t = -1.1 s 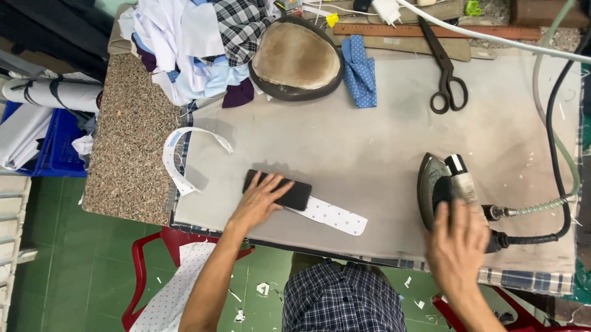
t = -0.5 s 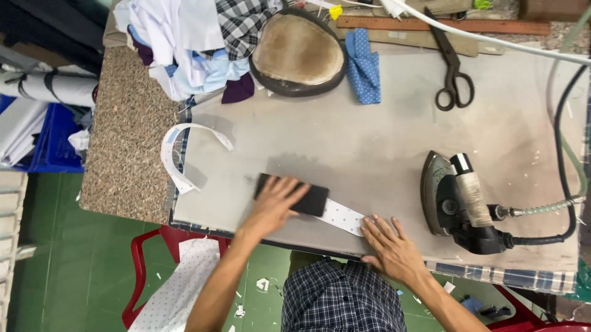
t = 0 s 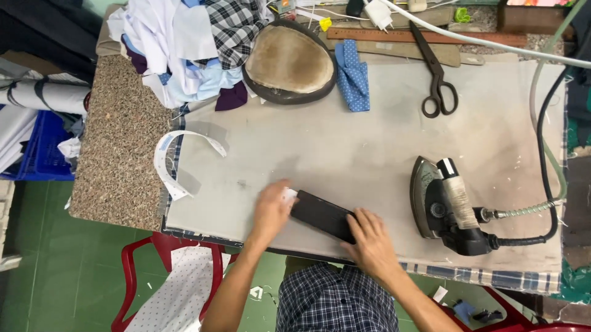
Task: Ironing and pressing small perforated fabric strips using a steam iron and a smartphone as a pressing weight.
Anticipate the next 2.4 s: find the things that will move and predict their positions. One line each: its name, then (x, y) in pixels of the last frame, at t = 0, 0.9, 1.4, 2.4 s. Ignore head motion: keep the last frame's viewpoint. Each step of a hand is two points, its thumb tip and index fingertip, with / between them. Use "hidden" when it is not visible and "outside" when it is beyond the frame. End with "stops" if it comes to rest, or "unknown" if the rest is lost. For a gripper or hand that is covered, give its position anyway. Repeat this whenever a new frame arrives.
black smartphone: (325, 217) (264, 189) (237, 195) (237, 195)
flat white dotted fabric strip: (291, 196) (241, 200) (253, 205) (253, 205)
left hand: (297, 204)/(293, 186) (197, 201)/(188, 198) (231, 268)/(215, 263) (306, 246)/(298, 228)
right hand: (342, 245)/(349, 216) (274, 209)/(261, 179) (305, 204)/(301, 185) (363, 311)/(356, 306)

